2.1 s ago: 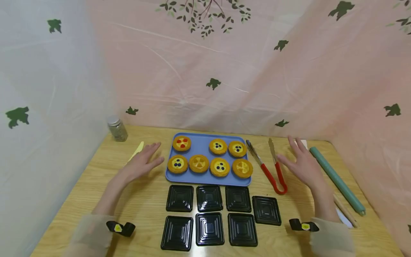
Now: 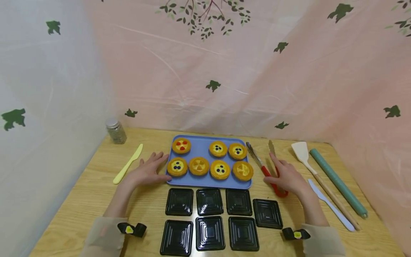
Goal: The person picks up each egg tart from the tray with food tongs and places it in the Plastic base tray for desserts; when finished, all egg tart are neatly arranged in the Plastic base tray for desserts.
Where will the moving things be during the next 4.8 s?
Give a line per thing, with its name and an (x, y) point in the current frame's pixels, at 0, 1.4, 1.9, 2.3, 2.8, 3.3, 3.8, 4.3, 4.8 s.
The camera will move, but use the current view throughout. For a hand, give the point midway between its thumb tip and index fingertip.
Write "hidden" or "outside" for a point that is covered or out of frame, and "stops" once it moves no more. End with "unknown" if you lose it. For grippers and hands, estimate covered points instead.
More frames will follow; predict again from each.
metal tongs with red handles: (270, 168) (281, 163) (281, 163) (282, 162) (282, 161) (281, 159) (264, 143) (247, 130) (225, 130)
right hand: (267, 166) (281, 159) (283, 160) (285, 159) (286, 157) (280, 156) (262, 147) (245, 135) (224, 133)

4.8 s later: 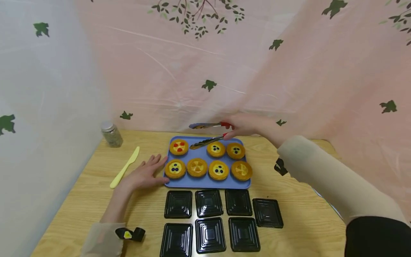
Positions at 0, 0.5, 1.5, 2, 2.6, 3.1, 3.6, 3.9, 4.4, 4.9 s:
metal tongs with red handles: (222, 130) (210, 132) (207, 137) (207, 138) (209, 138) (220, 137) (228, 156) (232, 169) (231, 175) (224, 185)
egg tart with red strawberries: (179, 147) (179, 147) (179, 147) (179, 147) (181, 145) (188, 140) (191, 154) (195, 168) (191, 176) (183, 191)
right hand: (221, 133) (211, 135) (208, 140) (208, 141) (209, 141) (220, 142) (228, 159) (232, 170) (229, 176) (221, 187)

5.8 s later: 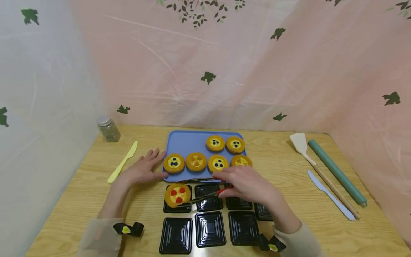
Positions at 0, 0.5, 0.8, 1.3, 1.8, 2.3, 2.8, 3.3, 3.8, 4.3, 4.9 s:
metal tongs with red handles: (220, 187) (220, 187) (219, 187) (219, 187) (220, 188) (220, 187) (225, 178) (243, 148) (247, 137) stops
right hand: (216, 189) (215, 188) (214, 188) (214, 188) (216, 189) (217, 188) (223, 180) (242, 150) (246, 142) (249, 144) (245, 142)

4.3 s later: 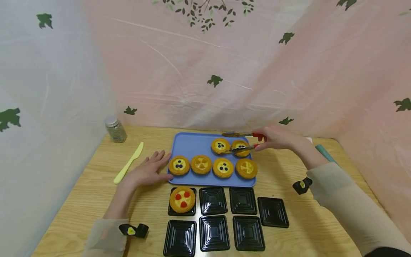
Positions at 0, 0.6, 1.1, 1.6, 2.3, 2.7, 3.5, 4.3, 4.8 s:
metal tongs with red handles: (254, 141) (251, 141) (250, 141) (250, 142) (250, 142) (250, 143) (251, 141) (257, 176) (254, 185)
egg tart with blueberries: (221, 146) (221, 146) (221, 146) (221, 146) (221, 147) (220, 147) (219, 139) (218, 175) (216, 189)
right hand: (255, 147) (251, 145) (250, 145) (250, 145) (251, 147) (251, 147) (251, 145) (256, 179) (254, 187)

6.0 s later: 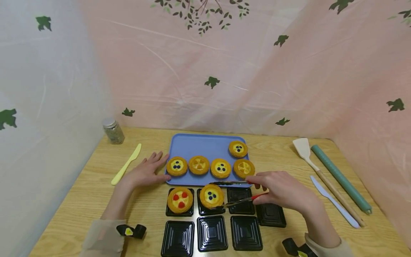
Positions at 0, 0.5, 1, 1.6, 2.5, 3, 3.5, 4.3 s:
metal tongs with red handles: (250, 191) (250, 191) (250, 191) (249, 191) (249, 192) (249, 192) (252, 187) (272, 147)
right hand: (250, 193) (250, 193) (250, 193) (248, 194) (248, 194) (248, 194) (251, 188) (271, 149)

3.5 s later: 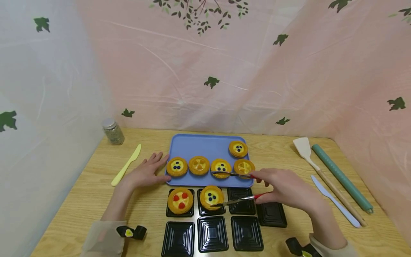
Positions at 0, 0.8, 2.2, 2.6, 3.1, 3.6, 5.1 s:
metal tongs with red handles: (252, 187) (272, 147) (272, 151) (271, 151) (270, 152) (270, 152) (281, 175)
egg tart with blueberries: (238, 149) (238, 149) (238, 149) (238, 149) (238, 148) (238, 148) (240, 171)
right hand: (252, 188) (271, 149) (271, 152) (271, 153) (271, 154) (271, 154) (281, 176)

